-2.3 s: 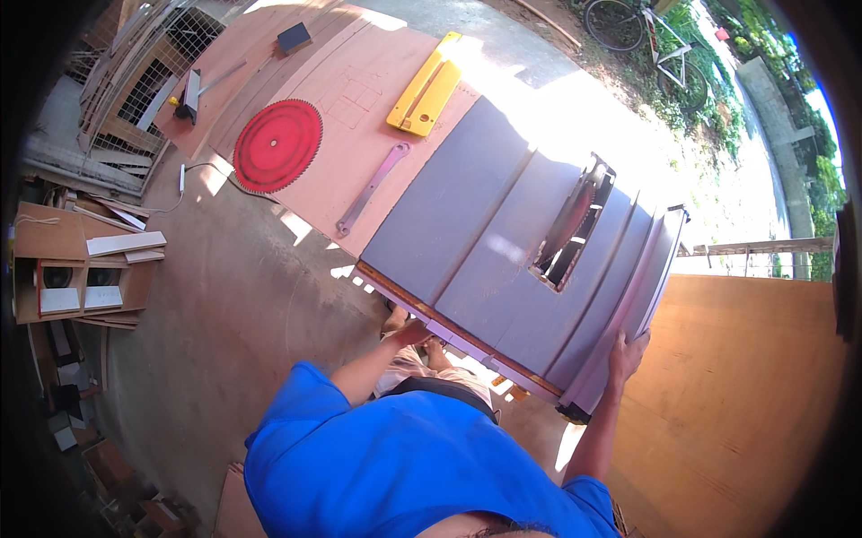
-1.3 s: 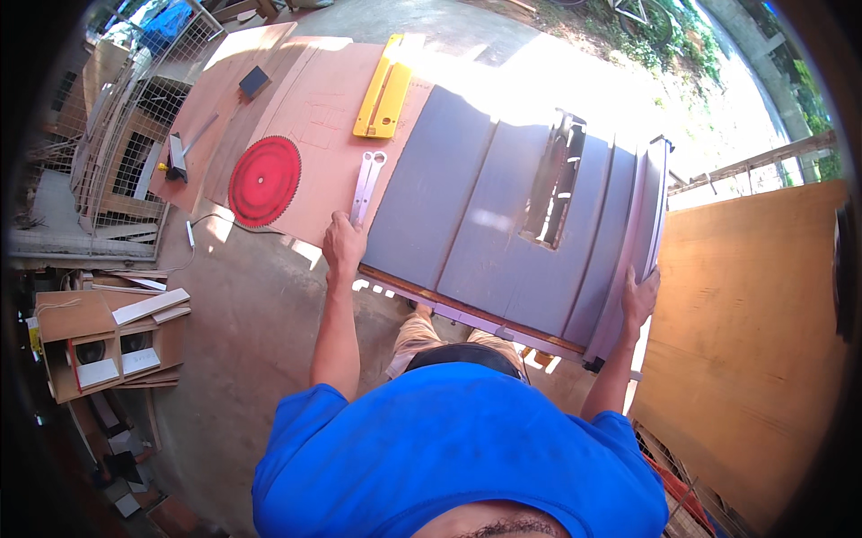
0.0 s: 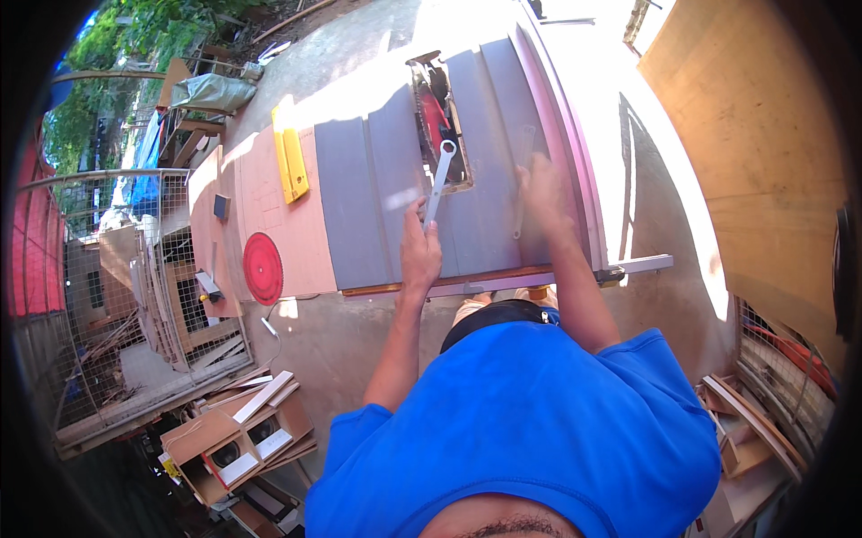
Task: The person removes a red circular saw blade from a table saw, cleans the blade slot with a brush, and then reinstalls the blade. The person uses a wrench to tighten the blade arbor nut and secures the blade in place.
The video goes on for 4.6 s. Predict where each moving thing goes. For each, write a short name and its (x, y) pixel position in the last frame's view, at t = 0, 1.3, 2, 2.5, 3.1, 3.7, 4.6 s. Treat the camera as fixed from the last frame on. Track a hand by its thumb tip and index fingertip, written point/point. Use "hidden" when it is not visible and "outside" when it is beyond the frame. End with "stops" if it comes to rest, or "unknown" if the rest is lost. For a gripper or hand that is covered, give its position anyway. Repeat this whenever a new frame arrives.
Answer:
flat metal blade wrench: (439, 183) (430, 126) (430, 116) (428, 133) (446, 184) (445, 175) (444, 169)
flat metal blade wrench: (520, 202) (526, 177) (526, 177) (526, 177) (526, 177) (526, 177) (462, 160)
left hand: (431, 222)/(422, 201) (423, 113)/(420, 111) (416, 97)/(414, 97) (420, 129)/(417, 126) (448, 206)/(444, 186) (457, 208)/(438, 186) (432, 184)/(427, 187)
right hand: (520, 167)/(537, 159) (430, 159)/(443, 143) (436, 130)/(444, 127) (442, 133)/(441, 129) (441, 127)/(440, 131) (502, 129)/(515, 122) (506, 163)/(509, 151)

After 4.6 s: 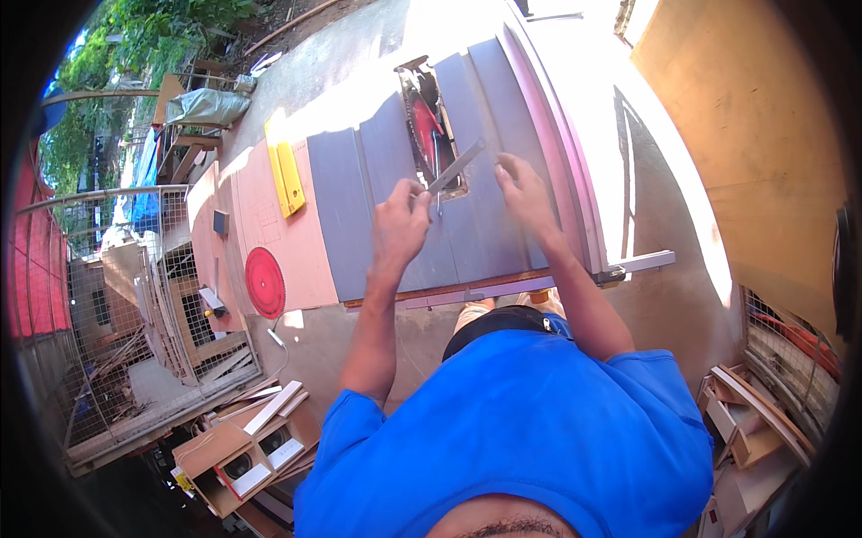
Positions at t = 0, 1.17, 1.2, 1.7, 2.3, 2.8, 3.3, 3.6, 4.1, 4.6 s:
flat metal blade wrench: (438, 178) (442, 207) (443, 207) (444, 199) (441, 193) (433, 173) stops
flat metal blade wrench: (455, 167) (425, 116) (424, 116) (423, 109) (419, 106) (424, 115) (422, 116) (420, 118) (429, 147) (427, 152)
left hand: (426, 193)/(421, 196) (408, 99)/(406, 91) (408, 96)/(405, 89) (409, 81)/(401, 82) (396, 39)/(400, 69) (425, 56)/(410, 66) (415, 64)/(403, 72) (414, 69)/(402, 75) (421, 95)/(411, 112) (435, 136)/(428, 151)
right hand: (500, 167)/(503, 155) (430, 144)/(452, 133) (430, 144)/(452, 133) (433, 140)/(449, 131) (432, 136)/(443, 128) (545, 84)/(561, 65) (540, 83)/(557, 65) (542, 79)/(559, 66) (543, 75)/(560, 62) (545, 85)/(561, 69)

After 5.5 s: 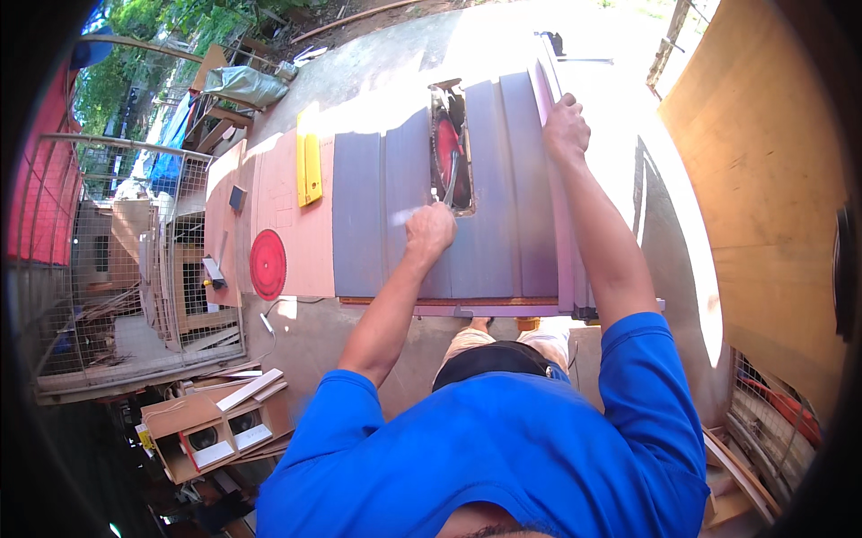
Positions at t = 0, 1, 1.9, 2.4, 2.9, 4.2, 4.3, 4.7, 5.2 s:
flat metal blade wrench: (453, 182) (453, 182) (453, 182) (453, 182) (453, 182) (448, 219) stops
flat metal blade wrench: (447, 192) (448, 184) (451, 186) (452, 184) (452, 177) (428, 121) (439, 122) (445, 124) (447, 124)
left hand: (441, 207)/(438, 211) (453, 205)/(441, 212) (454, 205)/(444, 214) (455, 203)/(446, 213) (460, 196)/(451, 205) (409, 108)/(397, 120) (424, 105)/(410, 110) (437, 103)/(425, 101) (438, 92)/(421, 89)
right hand: (557, 117)/(573, 106) (558, 120)/(570, 109) (557, 123)/(573, 109) (552, 119)/(574, 109) (550, 120)/(573, 109) (448, 152)/(459, 161) (448, 151)/(458, 161) (449, 154)/(459, 159) (449, 154)/(465, 159)

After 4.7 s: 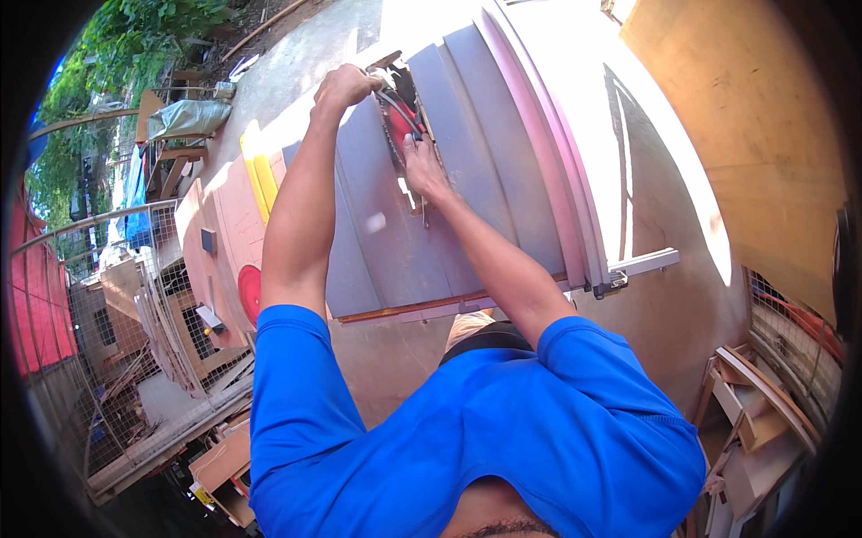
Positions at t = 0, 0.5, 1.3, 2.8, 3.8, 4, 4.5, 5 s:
flat metal blade wrench: (424, 213) (425, 211) (427, 212) (428, 204) (425, 193) (424, 191) hidden hidden
flat metal blade wrench: (393, 106) (395, 105) (402, 109) (399, 115) (408, 177) (415, 206) (421, 191) (422, 194)
left hand: (378, 86)/(364, 87) (376, 74)/(357, 75) (376, 74)/(367, 80) (378, 88)/(365, 86) (408, 191)/(405, 190) (431, 216)/(424, 219) (438, 226)/(429, 211) (434, 225)/(431, 210)
right hand: (406, 138)/(420, 138) (407, 138)/(426, 137) (409, 141)/(422, 142) (410, 141)/(421, 136) (424, 137)/(415, 148) (424, 133)/(417, 141) (420, 132)/(418, 140) (417, 128)/(412, 133)

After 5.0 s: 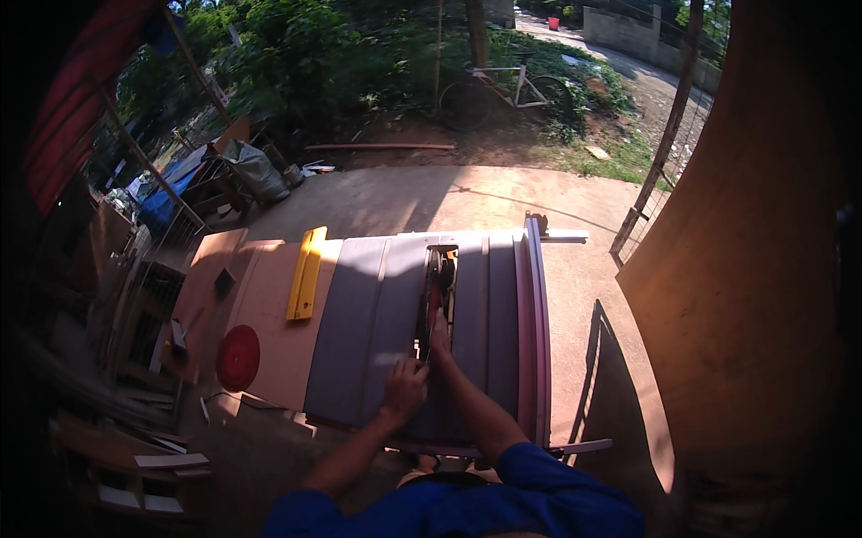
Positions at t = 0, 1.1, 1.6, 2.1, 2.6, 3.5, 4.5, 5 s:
flat metal blade wrench: hidden hidden (427, 353) (427, 357) (432, 350) (443, 334) (424, 366) (423, 365)
flat metal blade wrench: (426, 355) (427, 355) (417, 359) (418, 361) (418, 361) (429, 353) (400, 307) (438, 285)
left hand: (424, 381)/(427, 369) (427, 382)/(429, 367) (422, 381)/(425, 367) (422, 368)/(422, 361) (425, 370)/(424, 364) (436, 376)/(429, 350) (373, 311)/(378, 307) (434, 261)/(425, 262)
right hand: (439, 308)/(432, 310) (437, 310)/(434, 314) (427, 344)/(433, 336) (430, 342)/(434, 337) (432, 340)/(437, 336) (439, 337)/(441, 331) (438, 313)/(439, 315) (431, 317)/(447, 317)

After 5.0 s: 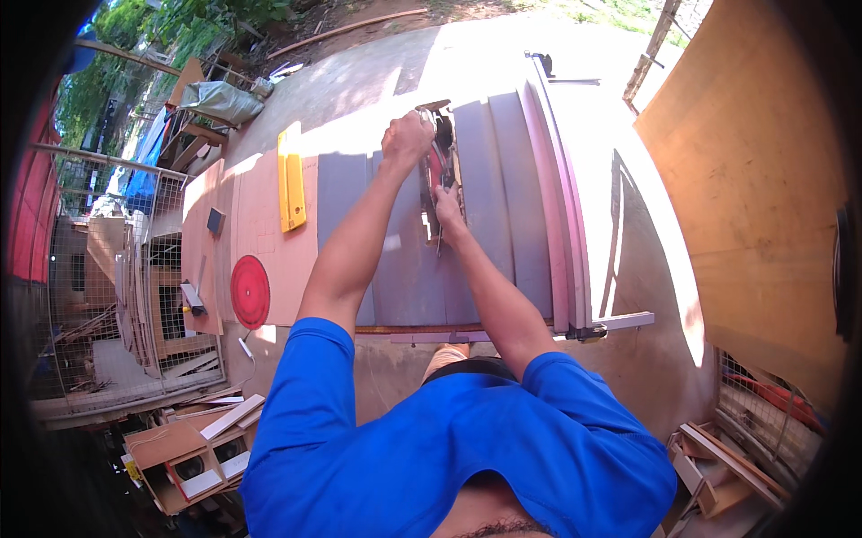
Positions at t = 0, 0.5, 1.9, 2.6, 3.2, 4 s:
flat metal blade wrench: (439, 239) (439, 243) (443, 241) (444, 241) (456, 191) (457, 209)
flat metal blade wrench: (436, 148) (439, 151) (437, 152) (434, 167) (439, 199) (354, 275)
left hand: (426, 121)/(416, 125) (430, 115)/(423, 117) (426, 116)/(422, 116) (429, 130)/(424, 127) (444, 232)/(443, 223) (355, 313)/(350, 313)
right hand: (437, 184)/(456, 181) (435, 184)/(456, 184) (441, 182)/(451, 182) (441, 180)/(440, 186) (460, 171)/(444, 178) (463, 184)/(458, 174)

